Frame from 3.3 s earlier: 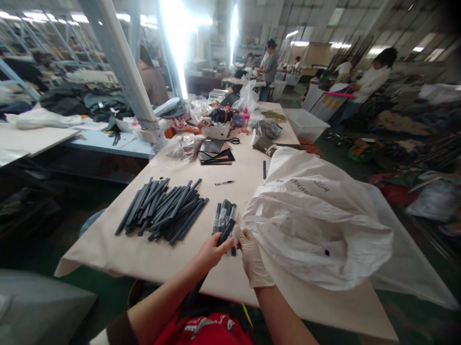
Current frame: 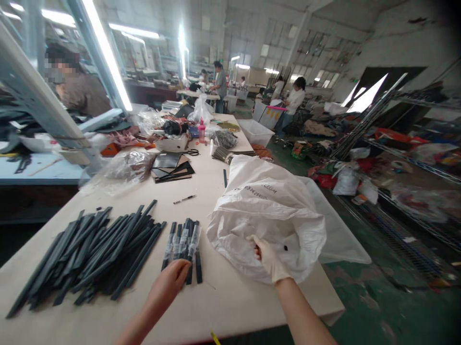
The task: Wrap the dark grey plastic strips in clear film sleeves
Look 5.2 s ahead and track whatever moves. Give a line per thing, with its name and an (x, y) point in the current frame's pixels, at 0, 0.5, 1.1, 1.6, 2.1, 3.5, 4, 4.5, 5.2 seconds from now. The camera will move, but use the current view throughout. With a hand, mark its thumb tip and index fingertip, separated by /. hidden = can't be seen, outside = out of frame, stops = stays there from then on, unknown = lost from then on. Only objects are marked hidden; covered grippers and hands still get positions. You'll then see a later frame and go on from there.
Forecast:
clear film sleeve: (253, 244) (226, 291) (185, 288) (187, 262) (196, 238) (195, 257) (182, 237) hidden hidden
dark grey plastic strip: hidden hidden hidden hidden (157, 264) (186, 269) (180, 242) hidden hidden
dark grey plastic strip: hidden hidden hidden hidden (153, 267) (164, 284) (171, 249) (168, 249) (195, 270)
left hand: (188, 265)/(190, 266) (223, 263)/(218, 269) (189, 249)/(190, 256) (138, 256)/(143, 255) (146, 284)/(153, 295) (173, 287)/(171, 293) (180, 246)/(179, 254) (174, 251)/(173, 256) (208, 269)/(205, 271)
right hand: (252, 236)/(248, 240) (223, 285)/(228, 292) (167, 337)/(173, 342) (184, 257)/(189, 267) (199, 229)/(201, 238) unknown

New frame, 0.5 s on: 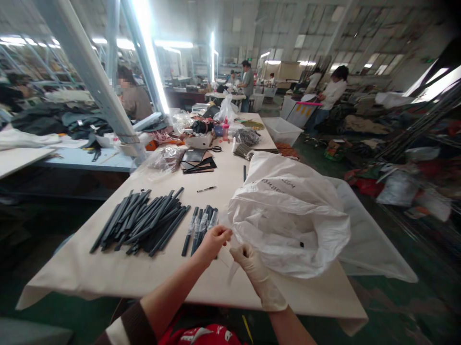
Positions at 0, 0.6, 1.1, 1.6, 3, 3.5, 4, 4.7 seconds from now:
clear film sleeve: (234, 254) (203, 246) (205, 230) (213, 212) (212, 225) (202, 215) hidden hidden
dark grey plastic strip: hidden hidden hidden (183, 226) (204, 233) (201, 219) hidden hidden
dark grey plastic strip: hidden hidden hidden (180, 228) (188, 239) (194, 223) (191, 224) (211, 238)
left hand: (233, 232)/(230, 237) (208, 219)/(208, 225) (169, 225)/(172, 226) (176, 237)/(179, 247) (194, 242)/(192, 248) (201, 221)/(199, 228) (195, 225)/(195, 230) (221, 238)/(219, 242)
right hand: (232, 248)/(236, 257) (188, 272)/(192, 279) (203, 225)/(207, 234) (216, 205)/(218, 214) unknown

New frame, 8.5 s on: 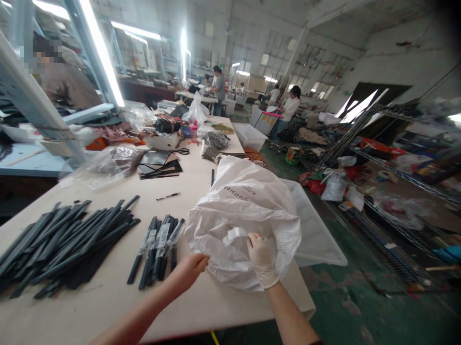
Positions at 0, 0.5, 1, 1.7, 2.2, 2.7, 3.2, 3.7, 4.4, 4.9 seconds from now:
bunch of clear film sleeves: (236, 235) (240, 257) (222, 271) (208, 272) (215, 291) (205, 312) (216, 319) (223, 343) (164, 290) (166, 240)
right hand: (251, 239)/(248, 239) (239, 280)/(238, 263) (225, 246)/(221, 246) (211, 271)/(212, 266) (217, 264)/(205, 277) unknown

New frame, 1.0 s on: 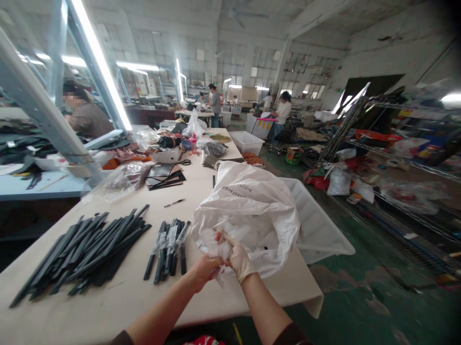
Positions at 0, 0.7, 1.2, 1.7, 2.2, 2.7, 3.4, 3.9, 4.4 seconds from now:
bunch of clear film sleeves: (223, 253) (210, 253) (216, 268) (209, 286) (218, 288) (222, 297) (174, 263) (174, 229) (181, 229)
left hand: (227, 259)/(226, 260) (206, 241)/(208, 250) (216, 244)/(220, 255) (217, 248)/(221, 254) (226, 245)/(229, 255) (189, 214)/(192, 217) (171, 224)/(179, 231) (111, 234)/(119, 238) (123, 237)/(126, 237)
right hand: (224, 233)/(221, 233) (213, 253)/(213, 248) (218, 247)/(208, 257) unknown

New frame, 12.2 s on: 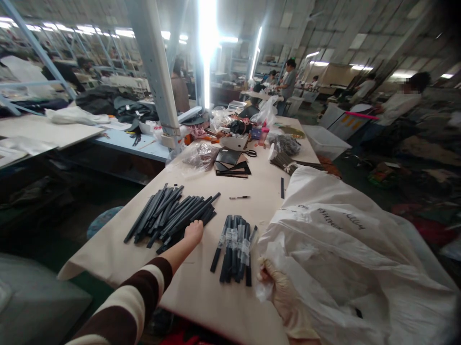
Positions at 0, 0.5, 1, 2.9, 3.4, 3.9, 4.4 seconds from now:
bunch of clear film sleeves: (264, 279) (263, 259) (291, 280) hidden (268, 266) (303, 284) (358, 312)
dark grey plastic strip: hidden (200, 235) (270, 295) (261, 257) (235, 245) hidden hidden
clear film sleeve: hidden hidden (293, 256) (260, 254) (238, 237) hidden hidden
small bunch of dark grey plastic strips: hidden (203, 234) (261, 295) (244, 269) (229, 248) (251, 262) (295, 289)
left hand: (208, 228)/(205, 225) (211, 230)/(210, 233) (278, 291)/(273, 304) (256, 266)/(249, 273) (241, 248)/(238, 253) unknown
right hand: (264, 260)/(262, 263) (271, 238)/(270, 251) (298, 250)/(296, 262) unknown

